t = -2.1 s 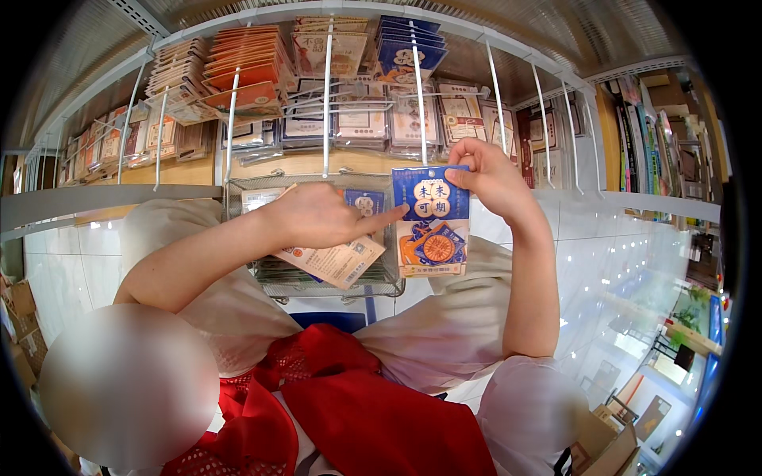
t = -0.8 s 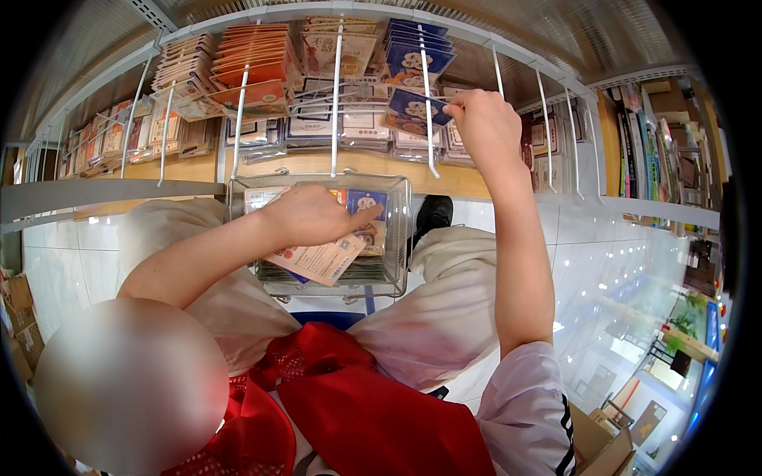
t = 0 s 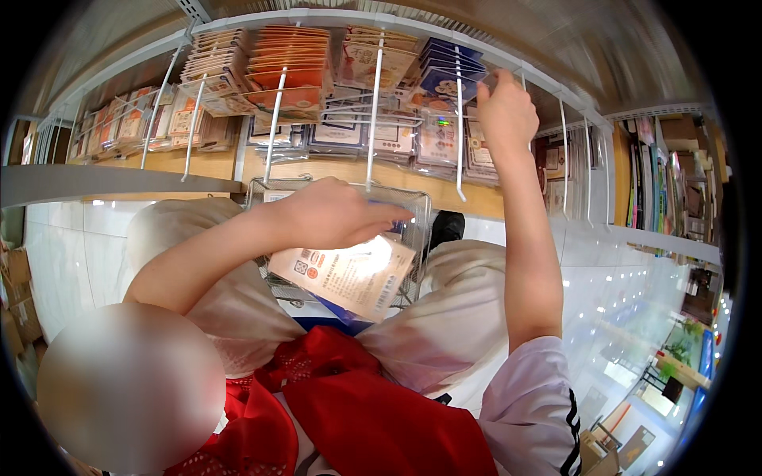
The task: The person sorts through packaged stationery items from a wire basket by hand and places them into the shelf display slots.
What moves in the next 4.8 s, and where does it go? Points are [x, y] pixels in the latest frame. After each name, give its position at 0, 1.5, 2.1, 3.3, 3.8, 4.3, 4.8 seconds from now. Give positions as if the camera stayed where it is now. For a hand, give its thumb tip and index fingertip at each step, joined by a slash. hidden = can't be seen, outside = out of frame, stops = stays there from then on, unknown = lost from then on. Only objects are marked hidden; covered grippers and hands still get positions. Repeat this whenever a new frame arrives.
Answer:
blue and orange stationery packet: [342, 271] [481, 68] [389, 152] [480, 93] [482, 94] [406, 130] [411, 109]
blue and orange stationery packet: hidden [376, 88] [367, 86] [386, 134] [436, 84] [363, 139] [370, 107]
blue and orange stationery packet: hidden hidden hidden hidden [337, 71] [322, 132] [346, 103]
left hand: [376, 228]/[400, 212] [329, 82]/[357, 78] [338, 109]/[338, 92] [369, 144]/[381, 136] [335, 102]/[349, 97] [329, 132]/[334, 121] [339, 103]/[362, 105]
right hand: [482, 87]/[496, 85] [513, 103]/[515, 96] [416, 181]/[401, 170] [490, 99]/[475, 94] [487, 98]/[471, 94] [422, 122]/[403, 115] [434, 111]/[419, 98]

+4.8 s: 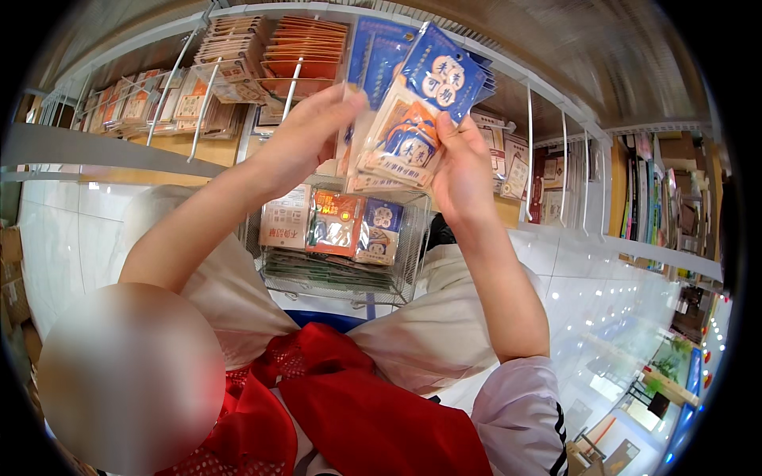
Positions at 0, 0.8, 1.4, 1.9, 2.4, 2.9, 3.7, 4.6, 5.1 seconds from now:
blue and orange stationery packet: [423, 107] [451, 110] [492, 175] [470, 218] [456, 230] [453, 229] [452, 103] [457, 90] [457, 90]
blue and orange stationery packet: [383, 101] [388, 117] [400, 163] [413, 241] [410, 288] [407, 286] [412, 284] [392, 147] [472, 124]
blue and orange stationery packet: [361, 95] [366, 108] [406, 146] hidden hidden hidden hidden [358, 114] [358, 84]
left hand: [356, 94]/[375, 99] [354, 101]/[369, 111] [373, 144]/[365, 135] [375, 221]/[384, 209] [386, 274]/[378, 270] [378, 269]/[372, 265] [380, 259]/[376, 256] [373, 114]/[374, 107] [314, 44]/[345, 53]
right hand: [444, 110]/[431, 97] [489, 106]/[477, 99] [517, 142]/[512, 115] [489, 200]/[484, 182] [475, 217]/[473, 201] [476, 218]/[475, 208] [483, 112]/[471, 103] [452, 109]/[445, 107] [537, 106]/[520, 96]

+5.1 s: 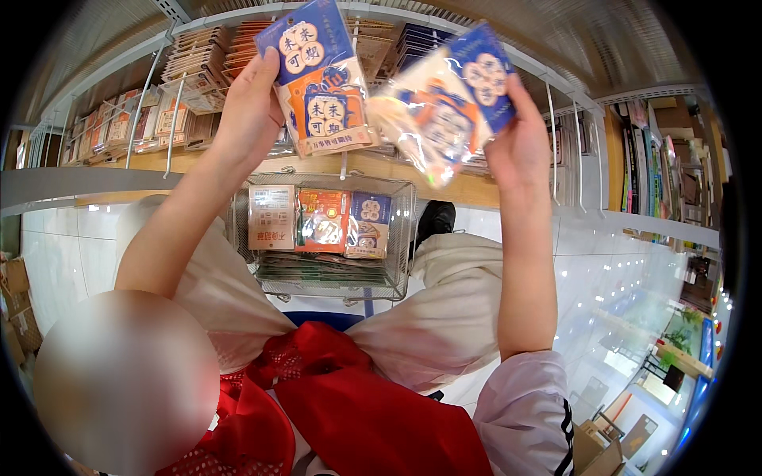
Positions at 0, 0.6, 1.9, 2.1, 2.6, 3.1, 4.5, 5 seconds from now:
blue and orange stationery packet: [443, 105] [420, 183] [436, 216] [427, 214] [419, 120] [423, 72] [429, 76] [429, 76]
blue and orange stationery packet: [317, 79] [279, 190] [346, 229] [343, 229] [349, 241] [317, 258] [430, 217] [436, 215]
left hand: [266, 46]/[299, 50] [317, 86]/[341, 104] [380, 227]/[418, 217] [382, 223]/[417, 211] [395, 256]/[394, 233] [371, 265]/[357, 247] [406, 168]/[408, 164] [407, 174]/[412, 170]
right hand: [511, 77]/[493, 69] [448, 115]/[439, 109] [457, 178]/[451, 176] [452, 177]/[444, 171] [452, 110]/[452, 112] [449, 71]/[453, 70] [458, 182]/[454, 177] [461, 188]/[459, 184]

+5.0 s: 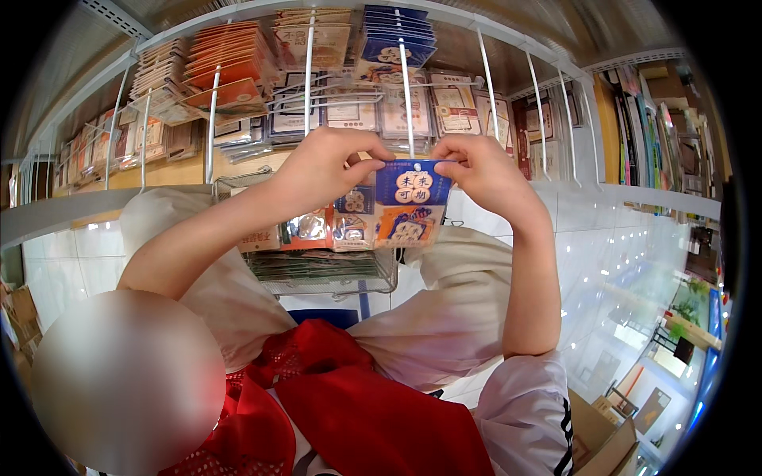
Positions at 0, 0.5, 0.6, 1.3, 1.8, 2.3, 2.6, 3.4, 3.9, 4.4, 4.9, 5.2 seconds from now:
blue and orange stationery packet: [410, 202] [399, 120] [394, 94] [392, 60] stops
blue and orange stationery packet: [354, 217] [354, 217] [354, 217] [354, 217] [354, 217] [369, 227] [373, 255] [413, 77] [407, 132] [310, 143] [351, 120] [360, 139]
blue and orange stationery packet: hidden hidden hidden hidden hidden hidden hidden [300, 99] [272, 52] [306, 64] [357, 40] [370, 55]
left hand: [376, 161]/[382, 156] [358, 150]/[378, 126] [352, 150]/[376, 124] [300, 221]/[313, 210] [345, 205]/[340, 210] [368, 227]/[361, 218] [351, 238]/[367, 224] [283, 95]/[294, 88] [253, 74]/[260, 68] [254, 72]/[290, 82] [241, 65]/[282, 58] [247, 67]/[271, 62]
right hand: [438, 171]/[436, 167] [429, 102]/[429, 99] [429, 81]/[429, 79] [441, 46]/[451, 48] [469, 66]/[475, 65] [488, 89]/[491, 88] [475, 78]/[454, 87] [453, 37]/[431, 33] [426, 35]/[409, 48] [361, 64]/[358, 73] [405, 50]/[397, 56] unknown

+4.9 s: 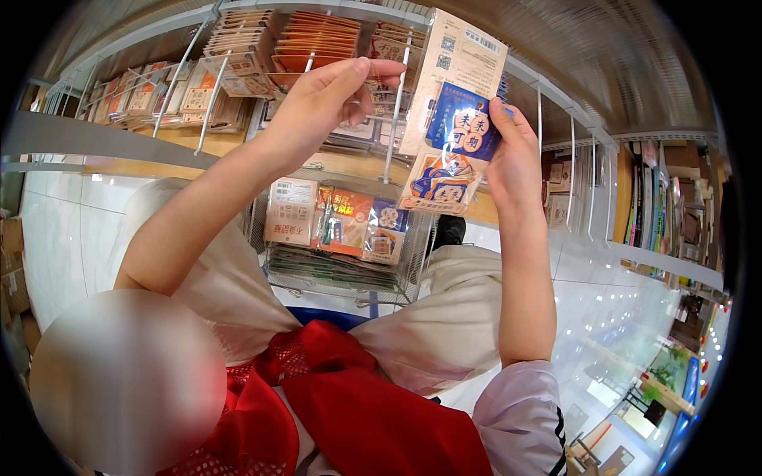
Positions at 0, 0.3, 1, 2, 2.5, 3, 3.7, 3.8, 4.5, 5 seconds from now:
blue and orange stationery packet: [452, 149] [465, 171] [497, 233] [478, 238] [454, 188] [449, 186] [446, 161] [440, 159] [408, 125] [408, 113]
blue and orange stationery packet: [456, 77] [467, 95] [493, 144] [471, 148] [435, 123] [426, 113] [446, 89] [445, 84] [400, 44] [362, 52]
left hand: [363, 63]/[393, 71] [365, 67]/[381, 70] [370, 70]/[382, 72] [385, 105]/[389, 77] [376, 83]/[374, 81] [380, 96]/[376, 94] [380, 117]/[386, 110] [379, 120]/[388, 114] [372, 97]/[393, 106] [365, 88]/[392, 97]

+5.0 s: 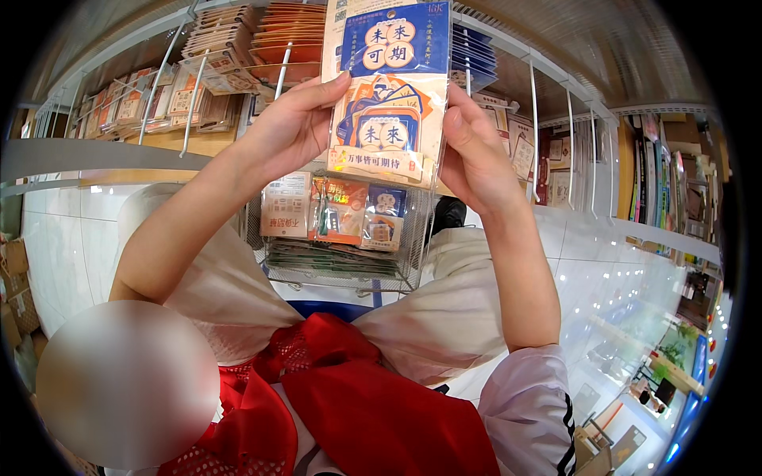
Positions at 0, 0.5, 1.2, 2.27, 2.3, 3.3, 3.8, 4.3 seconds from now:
blue and orange stationery packet: [389, 93] [433, 103] [500, 170] [489, 181] [489, 181] [549, 172] [575, 199] [584, 203]
blue and orange stationery packet: [337, 36] [376, 36] [429, 91] [421, 79] [423, 72] [528, 94] [559, 127] [566, 136]
left hand: [342, 72]/[373, 79] [348, 68]/[366, 80] [374, 117]/[391, 133] [363, 103]/[380, 109] [358, 99]/[374, 102] [341, 134]/[341, 122] [330, 124]/[333, 121] [330, 117]/[326, 116]
right hand: [449, 105]/[410, 80] [473, 87]/[461, 69] [502, 69]/[465, 75] [479, 76]/[437, 92] [479, 77]/[436, 93] [568, 94]/[544, 74] [599, 128]/[576, 102] [604, 133]/[587, 117]

